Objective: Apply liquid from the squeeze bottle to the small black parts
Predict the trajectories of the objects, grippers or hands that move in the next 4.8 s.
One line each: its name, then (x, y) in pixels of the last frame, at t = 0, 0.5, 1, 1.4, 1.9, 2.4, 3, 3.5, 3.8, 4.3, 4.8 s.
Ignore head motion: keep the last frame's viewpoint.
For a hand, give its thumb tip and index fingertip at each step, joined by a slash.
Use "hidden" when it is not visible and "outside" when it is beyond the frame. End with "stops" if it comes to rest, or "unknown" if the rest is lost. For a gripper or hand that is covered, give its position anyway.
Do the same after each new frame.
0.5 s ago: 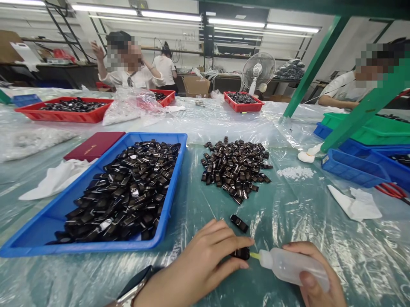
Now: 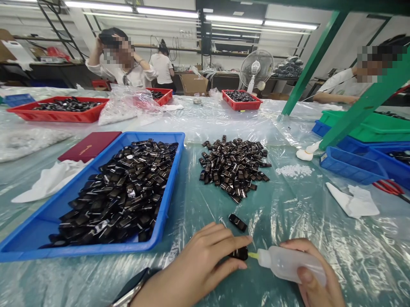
translucent squeeze bottle with yellow nozzle: hidden hidden (292, 264) (290, 256) (291, 258) (291, 258) (290, 257) (290, 258) (297, 258) (276, 209) (269, 206)
small black plastic part: (239, 253) (239, 253) (238, 250) (236, 234) (238, 236) (239, 239) (238, 238) (239, 240) (232, 229) (218, 212) (221, 214)
left hand: (247, 266)/(260, 239) (249, 265)/(260, 237) (246, 262)/(253, 236) (232, 241)/(248, 228) (230, 237)/(245, 229) (231, 241)/(245, 232) (230, 240)/(244, 233) (230, 240)/(245, 233) (225, 231)/(237, 224) (216, 217)/(223, 207) (217, 218)/(225, 209)

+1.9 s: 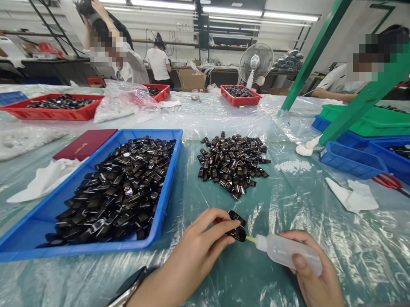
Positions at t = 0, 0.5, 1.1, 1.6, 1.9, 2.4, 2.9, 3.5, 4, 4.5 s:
translucent squeeze bottle with yellow nozzle: (290, 254) (290, 254) (289, 253) (289, 254) (296, 254) (275, 204) (268, 202) stops
small black plastic part: (236, 233) (237, 235) (237, 235) (237, 236) (230, 226) (217, 209) (219, 211) (231, 225) (235, 236) hidden
left hand: (229, 234)/(244, 225) (229, 237)/(244, 229) (229, 237)/(243, 230) (229, 236)/(244, 230) (224, 227)/(236, 220) (214, 214)/(221, 204) (215, 215)/(223, 206) (222, 227)/(234, 219) (223, 232)/(239, 229) (175, 197)/(174, 167)
right hand: (292, 243)/(281, 242) (292, 242)/(281, 242) (291, 241)/(281, 243) (292, 242)/(281, 243) (305, 245)/(289, 242) (271, 209)/(271, 197) (233, 222)/(224, 219) (249, 223)/(245, 229) (246, 230)/(246, 235) unknown

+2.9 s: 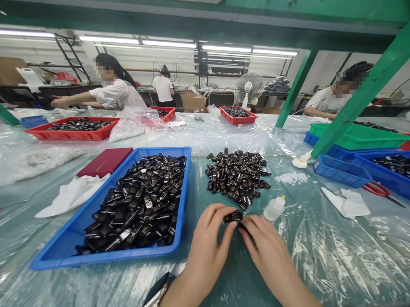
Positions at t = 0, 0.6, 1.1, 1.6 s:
small black plastic part: (233, 217) (246, 228) (251, 237) hidden
left hand: (231, 220)/(238, 212) (238, 231)/(248, 222) (240, 234)/(253, 230) (199, 203)/(205, 177)
right hand: (245, 229)/(237, 226) (261, 225)/(258, 232) (260, 230)/(260, 237) unknown

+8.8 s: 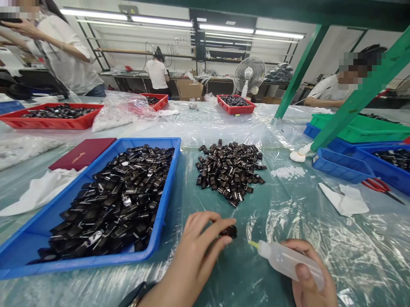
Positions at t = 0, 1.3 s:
translucent squeeze bottle with yellow nozzle: (291, 263) (263, 208)
right hand: (297, 252)/(287, 250) (236, 231)/(230, 235)

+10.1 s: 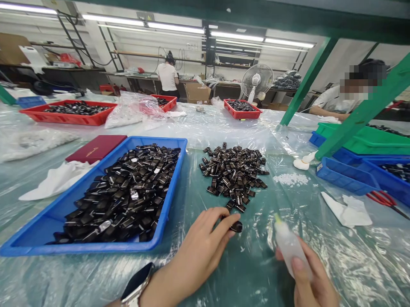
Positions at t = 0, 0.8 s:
small black plastic part: (234, 225) (239, 233)
left hand: (229, 230)/(241, 218) (234, 236)/(247, 228)

